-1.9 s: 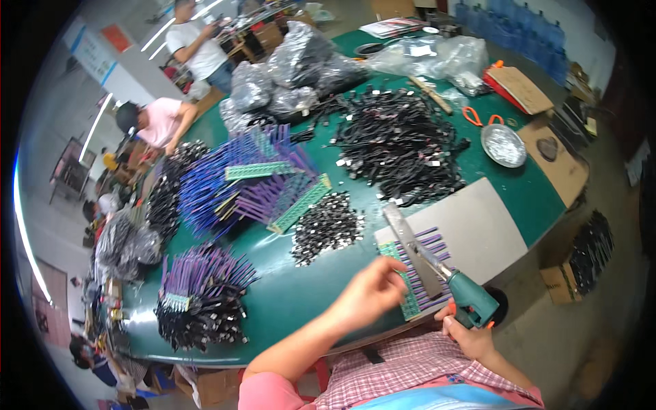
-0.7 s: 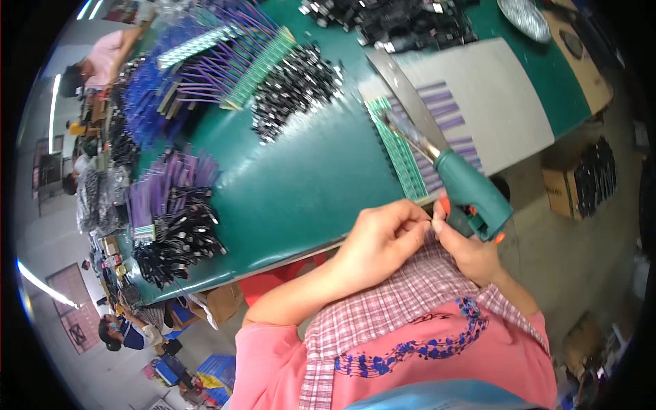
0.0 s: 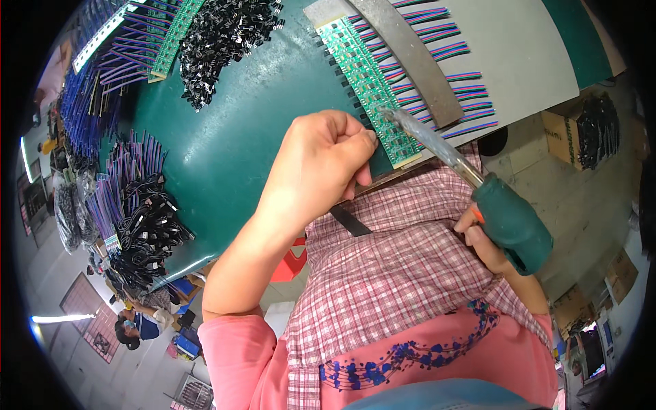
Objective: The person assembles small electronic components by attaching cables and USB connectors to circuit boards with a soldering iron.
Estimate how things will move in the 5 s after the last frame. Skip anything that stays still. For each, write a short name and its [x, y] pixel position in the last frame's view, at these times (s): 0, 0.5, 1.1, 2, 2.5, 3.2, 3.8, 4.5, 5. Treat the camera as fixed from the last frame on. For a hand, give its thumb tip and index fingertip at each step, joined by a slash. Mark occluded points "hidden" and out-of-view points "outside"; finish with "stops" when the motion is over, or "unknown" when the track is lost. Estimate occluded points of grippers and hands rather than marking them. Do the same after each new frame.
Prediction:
green soldering gun: [502, 208] [502, 222] [496, 229] [497, 227] [499, 229] [507, 230] hidden [607, 84] [527, 96]
right hand: [461, 230]/[458, 227] [460, 244]/[463, 232] [469, 235]/[473, 226] [467, 239]/[473, 228] [470, 237]/[473, 229] [472, 238]/[476, 227] unknown

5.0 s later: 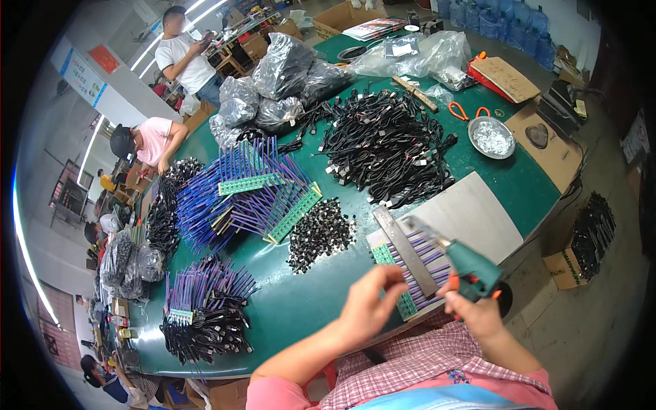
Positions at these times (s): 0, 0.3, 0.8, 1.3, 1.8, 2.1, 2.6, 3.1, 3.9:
green soldering gun: [467, 265] [437, 286] [439, 287] [433, 302] [473, 327] [481, 345] [481, 350] [480, 353] [486, 356]
small black component: hidden [418, 312] [420, 317] [418, 328] [389, 307] [397, 314] stops
left hand: [404, 288]/[400, 272] [416, 323]/[417, 304] [415, 324]/[413, 317] [414, 334]/[413, 333] [385, 309]/[387, 315] [394, 314]/[393, 321] stops
right hand: [448, 295]/[451, 276] [423, 317]/[424, 307] [424, 319]/[424, 310] [422, 331]/[424, 318] [453, 347]/[450, 336] [455, 369]/[455, 363] [458, 366]/[460, 363] stops

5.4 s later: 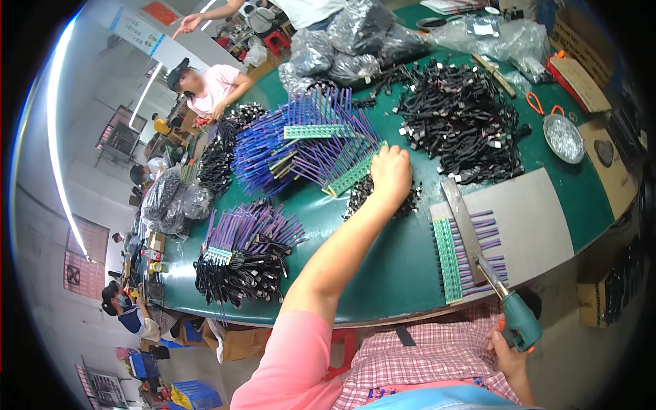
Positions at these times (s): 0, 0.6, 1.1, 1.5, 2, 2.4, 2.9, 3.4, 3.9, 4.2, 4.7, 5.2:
green soldering gun: [518, 314] [516, 311] [505, 292] [483, 287] [465, 306] [501, 340] [502, 358] [497, 361] [498, 364] [501, 363] [503, 361] [497, 364]
small black component: hidden [414, 199] [438, 282] [454, 314] [445, 322] [439, 301] stops
left hand: [405, 165]/[401, 162] [413, 202]/[409, 197] [433, 276]/[435, 279] [447, 311]/[451, 310] [435, 327]/[434, 326] [437, 296]/[436, 303] stops
right hand: [494, 336]/[498, 317] [491, 330]/[498, 311] [472, 317]/[474, 305] [455, 319]/[463, 303] [450, 332]/[456, 307] [478, 354]/[476, 343] [479, 367]/[480, 363] [480, 367]/[478, 365] [482, 369]/[480, 367] [480, 371]/[481, 365] [480, 369]/[481, 362] [479, 370]/[479, 367]

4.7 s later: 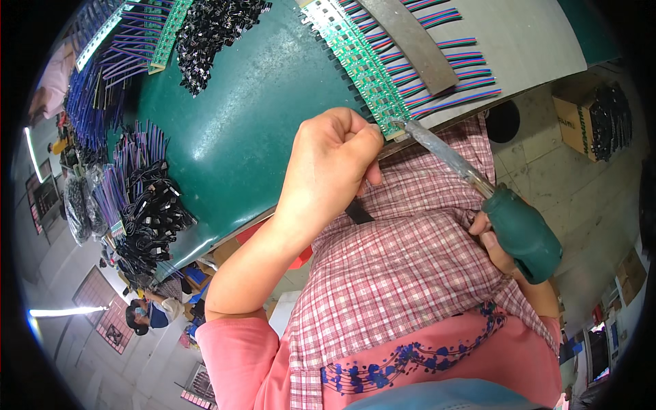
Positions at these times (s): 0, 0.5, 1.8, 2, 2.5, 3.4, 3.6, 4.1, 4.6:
green soldering gun: [514, 219] [505, 222] hidden hidden hidden [543, 114] hidden [502, 47] [540, 41]
bunch of black USB cables: hidden hidden hidden outside outside [416, 183] [309, 151] [371, 150] [346, 136]
left hand: [376, 125]/[376, 145] [376, 127]/[375, 147] outside outside unknown

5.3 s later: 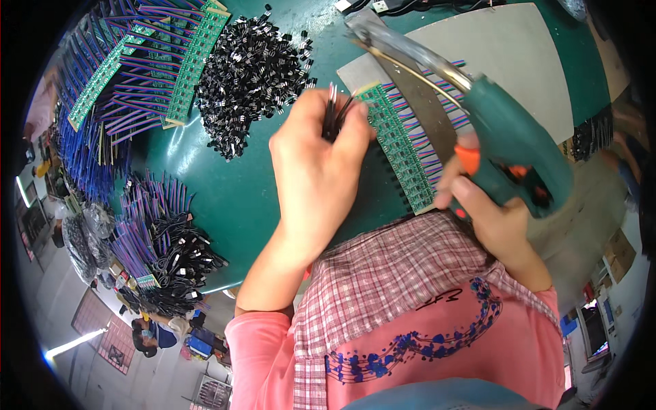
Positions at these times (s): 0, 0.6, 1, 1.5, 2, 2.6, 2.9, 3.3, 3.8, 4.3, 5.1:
green soldering gun: [504, 133] [499, 188] [504, 187] [497, 195] [510, 192] [527, 137] [523, 139] [518, 149] [517, 159] [447, 71] [451, 70]
bunch of black USB cables: [334, 119] [338, 108] [338, 108] [340, 109] [343, 109] [306, 138] [300, 152] [328, 120] [335, 123] [332, 146] [330, 138]
left hand: [361, 108]/[354, 115] [355, 99]/[341, 105] [353, 100]/[340, 106] [355, 102]/[340, 108] [356, 105]/[340, 109] [285, 87]/[298, 88] [273, 98]/[274, 92] [355, 120]/[346, 115] [365, 120]/[354, 119] [369, 145]/[362, 135] [372, 122]/[366, 124]
right hand: [456, 181]/[460, 133] [461, 212]/[462, 212] [465, 209]/[463, 206] [457, 219]/[457, 204] [465, 215]/[466, 200] [479, 184]/[480, 142] [474, 188]/[476, 145] [474, 194]/[475, 154] [475, 201]/[473, 160] [397, 142]/[400, 109] [391, 134]/[396, 87]

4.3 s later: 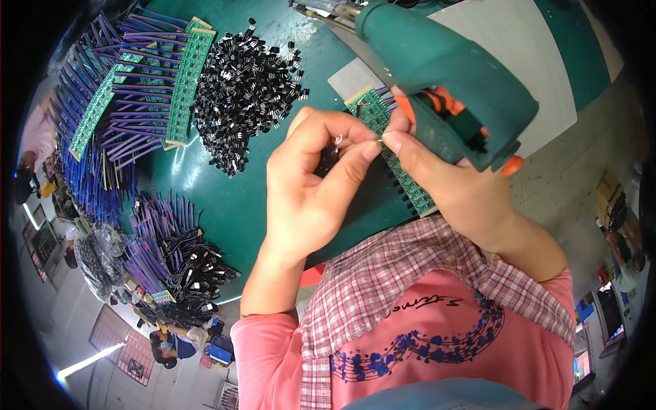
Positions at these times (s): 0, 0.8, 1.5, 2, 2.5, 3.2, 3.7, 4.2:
green soldering gun: [441, 70] [445, 68] [506, 191] [496, 190] [504, 191] [503, 198] [522, 187] [491, 101]
bunch of black USB cables: [332, 156] [329, 148] [340, 110] [337, 110] [337, 110] [339, 113] [342, 113] [333, 160]
left hand: [369, 151]/[361, 142] [369, 129]/[364, 131] [357, 111]/[343, 116] [358, 111]/[343, 118] [359, 110]/[345, 120] [359, 116]/[345, 119] [358, 117]/[344, 120] [312, 94]/[306, 97]
right hand: [396, 147]/[396, 113] [389, 139]/[392, 91] [473, 217]/[469, 211] [469, 215]/[466, 212] [472, 213]/[467, 208] [471, 222]/[469, 213] [479, 217]/[478, 199] [452, 168]/[440, 119]

